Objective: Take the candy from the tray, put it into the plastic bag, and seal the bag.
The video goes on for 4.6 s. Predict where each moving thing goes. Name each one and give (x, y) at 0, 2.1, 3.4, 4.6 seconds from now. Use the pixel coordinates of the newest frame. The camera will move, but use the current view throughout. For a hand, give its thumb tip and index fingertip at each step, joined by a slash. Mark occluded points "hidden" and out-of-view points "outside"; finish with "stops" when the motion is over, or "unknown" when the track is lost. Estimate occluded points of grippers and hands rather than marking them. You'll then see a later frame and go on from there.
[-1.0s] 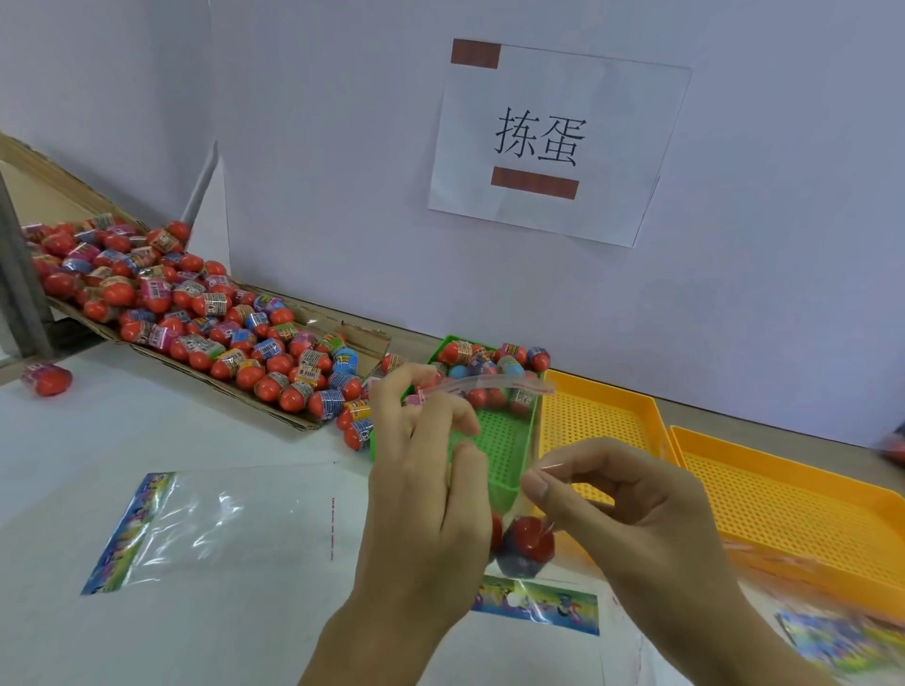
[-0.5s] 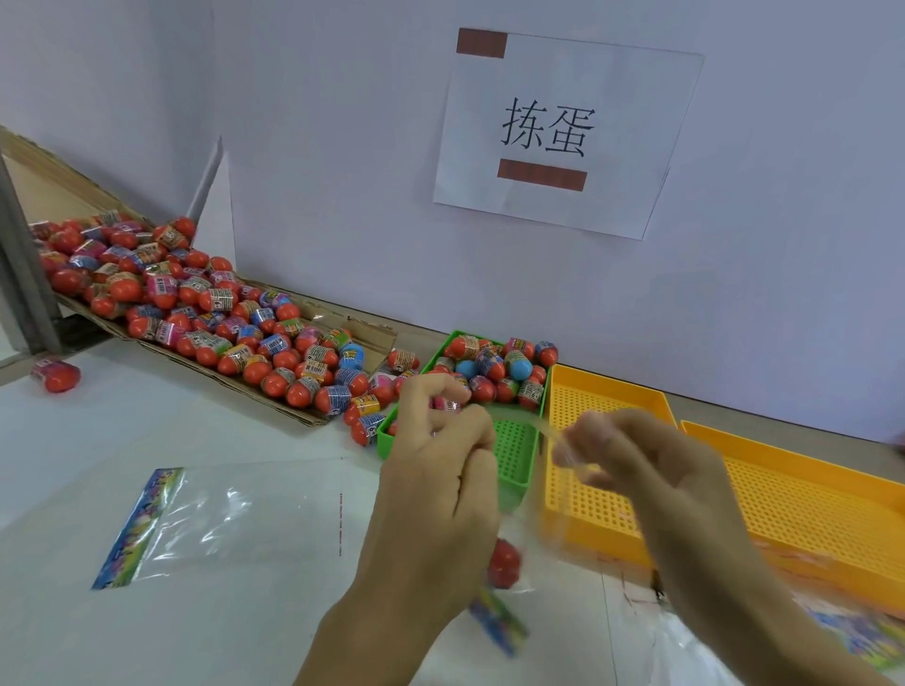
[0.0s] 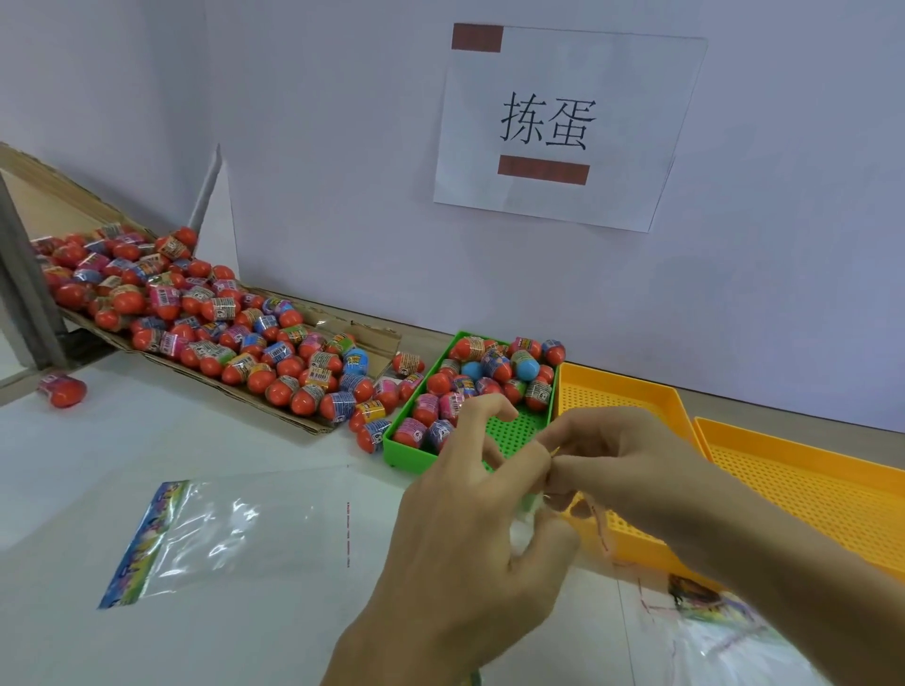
clear bag with colorful header and candy eggs: (526, 526) (520, 507) (730, 578) (730, 610)
blue candy egg: (525, 366) (554, 427) (766, 494) (714, 534)
left hand: (569, 520)/(563, 506) (499, 453)/(494, 403) (708, 508)/(703, 472) (752, 602)/(720, 487)
right hand: (534, 474)/(519, 472) (503, 407)/(516, 417) (796, 488)/(725, 483) (768, 533)/(702, 503)

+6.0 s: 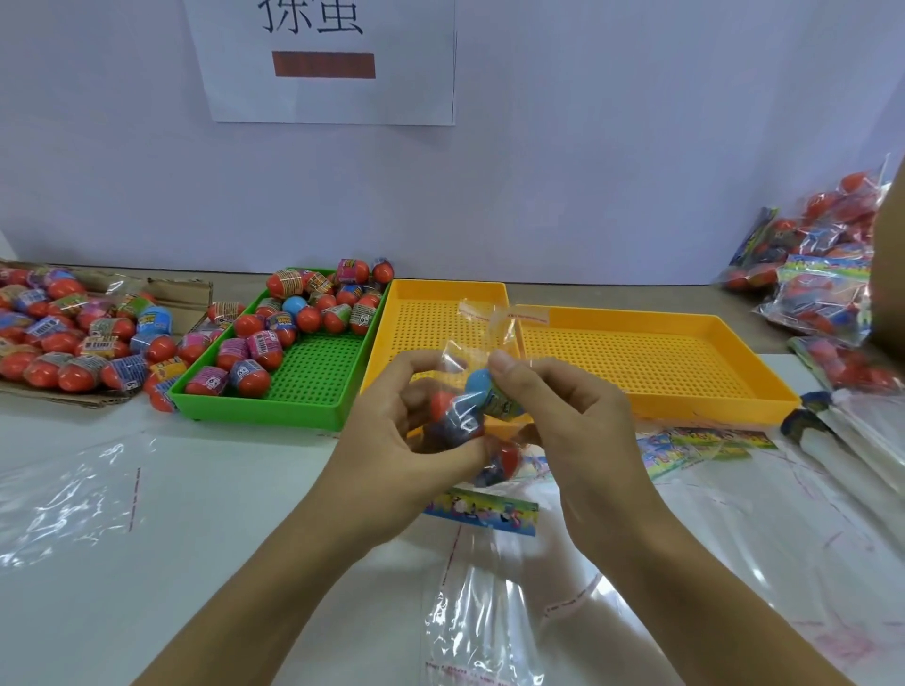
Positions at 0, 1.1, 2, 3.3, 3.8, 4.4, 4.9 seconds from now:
clear bag with colorful header and candy eggs: (481, 431) (449, 437) (462, 458) (398, 553) (411, 548) (347, 417) (360, 427)
blue candy egg: (491, 392) (463, 418) (485, 444) (436, 557) (457, 546) (370, 387) (387, 403)
left hand: (498, 451)/(469, 373) (460, 394)/(449, 391) (410, 348)/(441, 337) (457, 424)/(483, 453) (451, 401)/(479, 436) (265, 319)/(305, 314) (283, 321)/(322, 325)
right hand: (497, 359)/(478, 383) (480, 372)/(468, 381) (503, 373)/(493, 358) (459, 418)/(459, 418) (508, 386)/(507, 393) (554, 357)/(564, 366) (560, 376)/(552, 369)

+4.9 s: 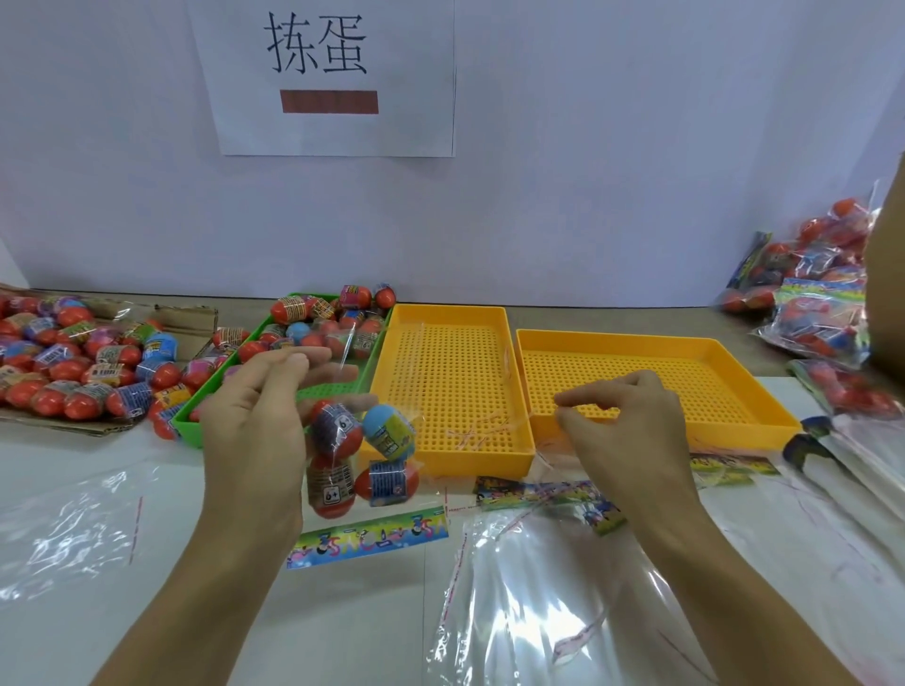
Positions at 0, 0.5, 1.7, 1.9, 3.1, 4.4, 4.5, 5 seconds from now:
clear bag with colorful header and candy eggs: (362, 455) (454, 472) (466, 462) (471, 467) (480, 482) (454, 443) (445, 442) (795, 118)
blue candy egg: (389, 431) (477, 453) (494, 437) (499, 440) (505, 440) (491, 394) (482, 402) hidden
left hand: (287, 351)/(326, 354) (375, 374)/(413, 371) (415, 406)/(446, 389) (428, 405)/(450, 382) (405, 427)/(421, 436) (403, 393)/(406, 343) (413, 390)/(387, 329) (346, 365)/(356, 353)
right hand: (561, 402)/(552, 395) (509, 373)/(498, 381) (516, 386)/(484, 380) (516, 390)/(485, 382) (536, 417)/(540, 427) unknown

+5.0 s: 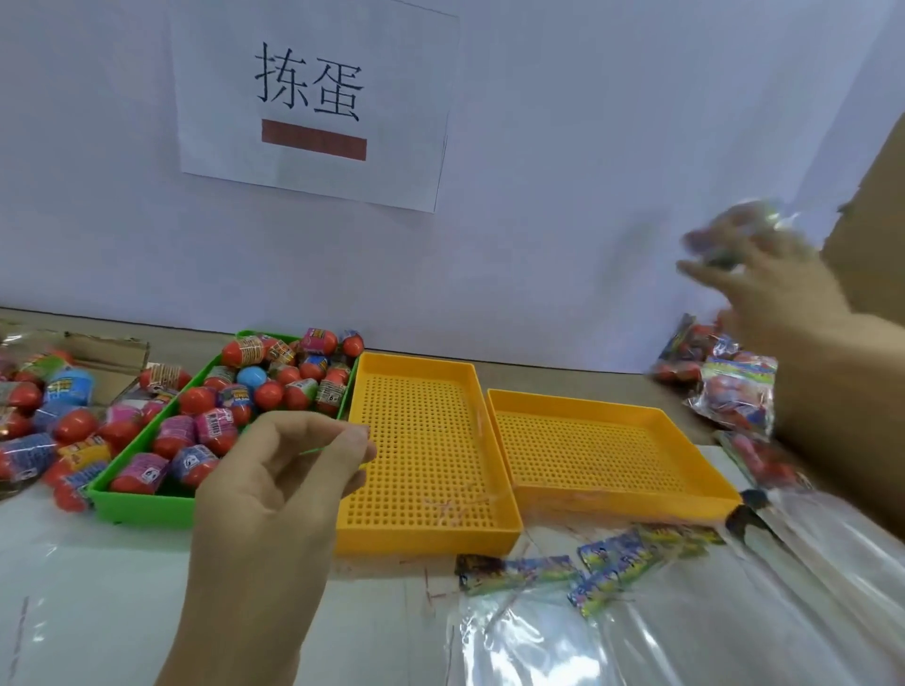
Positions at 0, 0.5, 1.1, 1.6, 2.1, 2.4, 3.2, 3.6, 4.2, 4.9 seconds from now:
clear bag with colorful header: (526, 636) (526, 636) outside outside (518, 603) (510, 536) (464, 498) (502, 536) (479, 646) (472, 622)
left hand: (358, 444)/(364, 428) (323, 444)/(322, 463) (344, 480)/(332, 476) (449, 531)/(404, 554) (503, 573)/(452, 575) (467, 535)/(477, 544) (474, 509)/(445, 433) (516, 534)/(487, 413) (522, 558)/(511, 546) outside/(521, 570)
right hand: (725, 296)/(679, 260) (441, 465)/(432, 454) (457, 664)/(441, 624) outside/(457, 623) (511, 543)/(500, 564) (541, 464)/(537, 546) (638, 455)/(588, 482) (569, 525)/(550, 450) (522, 556)/(540, 545) (477, 555)/(492, 549)

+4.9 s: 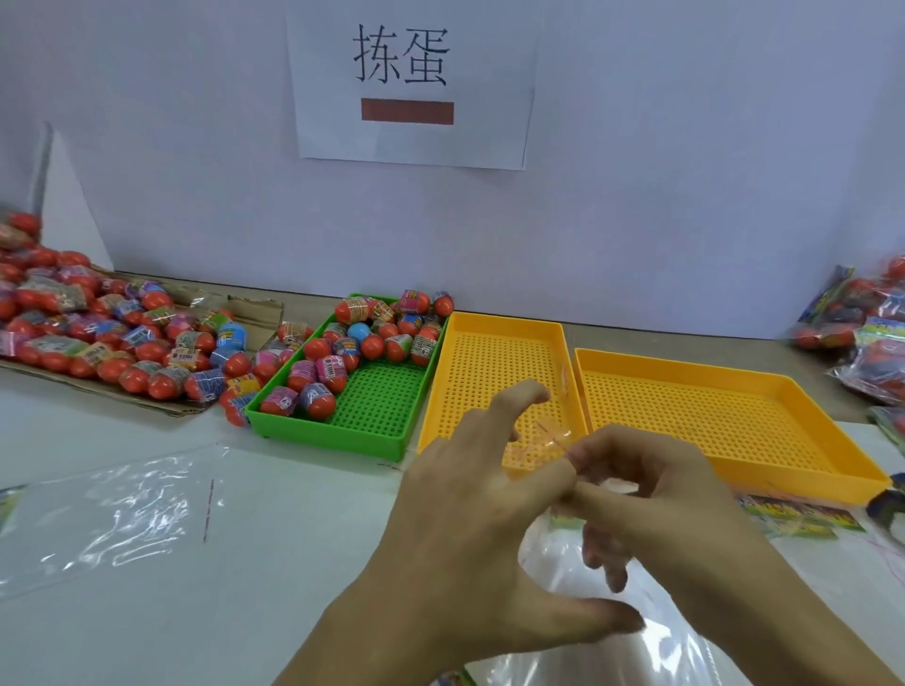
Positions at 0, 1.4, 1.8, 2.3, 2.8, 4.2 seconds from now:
clear bag with colorful header: (537, 545) (373, 375) (387, 386) (374, 387) (371, 383) (472, 442)
red candy egg with grey label: hidden (401, 263) (352, 315) hidden hidden (473, 473)
red candy egg with green label: hidden (442, 306) (426, 337) (354, 300) (366, 340) (456, 412)
left hand: (656, 629)/(584, 501) (397, 412)/(353, 353) (420, 409)/(375, 355) (403, 378)/(351, 335) (398, 376)/(346, 331) (496, 441)/(471, 383)
right hand: (546, 489)/(560, 484) (391, 266)/(394, 261) (376, 324)/(346, 277) (339, 281)/(348, 238) (362, 328)/(376, 303) (461, 343)/(473, 358)

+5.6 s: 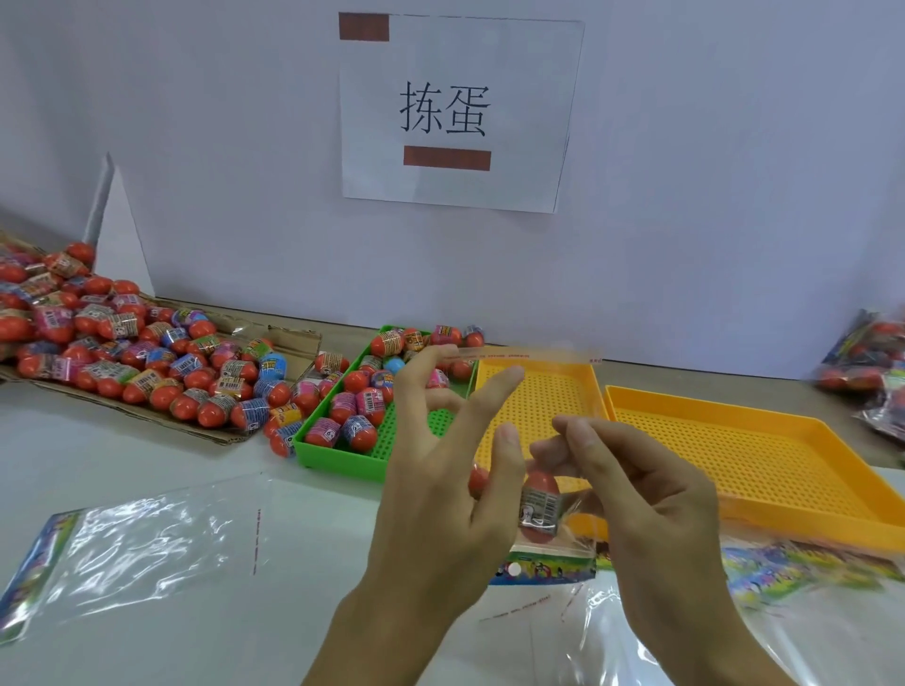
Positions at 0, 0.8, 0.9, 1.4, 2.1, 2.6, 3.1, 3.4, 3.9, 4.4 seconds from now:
clear bag with colorful header: (537, 474) (454, 468) (437, 467) (433, 468) (467, 480) (488, 490) (492, 494) (490, 493) (485, 503) (492, 498)
red candy egg with grey label: (539, 506) (455, 501) hidden hidden hidden hidden hidden hidden hidden hidden
red candy egg with pink label: (447, 337) (447, 337) (447, 337) (451, 338) (474, 380) (498, 416) (463, 484) (465, 486) (461, 487) hidden
red candy egg with blue label: (472, 337) (472, 337) (472, 337) (497, 362) (550, 418) (563, 409) (547, 385) (507, 369) (502, 422) (492, 375)
left hand: (516, 422)/(534, 365) (412, 404)/(432, 418) (405, 403)/(421, 419) (406, 409)/(423, 430) (474, 429)/(487, 457) (492, 445)/(503, 455) (490, 454)/(502, 456) (491, 454)/(506, 461) (490, 448)/(506, 461) (502, 458)/(513, 470)
right hand: (589, 433)/(552, 427) (450, 347)/(452, 396) (464, 308)/(460, 348) (445, 337)/(442, 321) (486, 390)/(468, 365) (501, 433)/(484, 393) (494, 367)/(507, 366) (487, 387)/(464, 370) (470, 399)/(429, 388) (491, 339)/(488, 305)

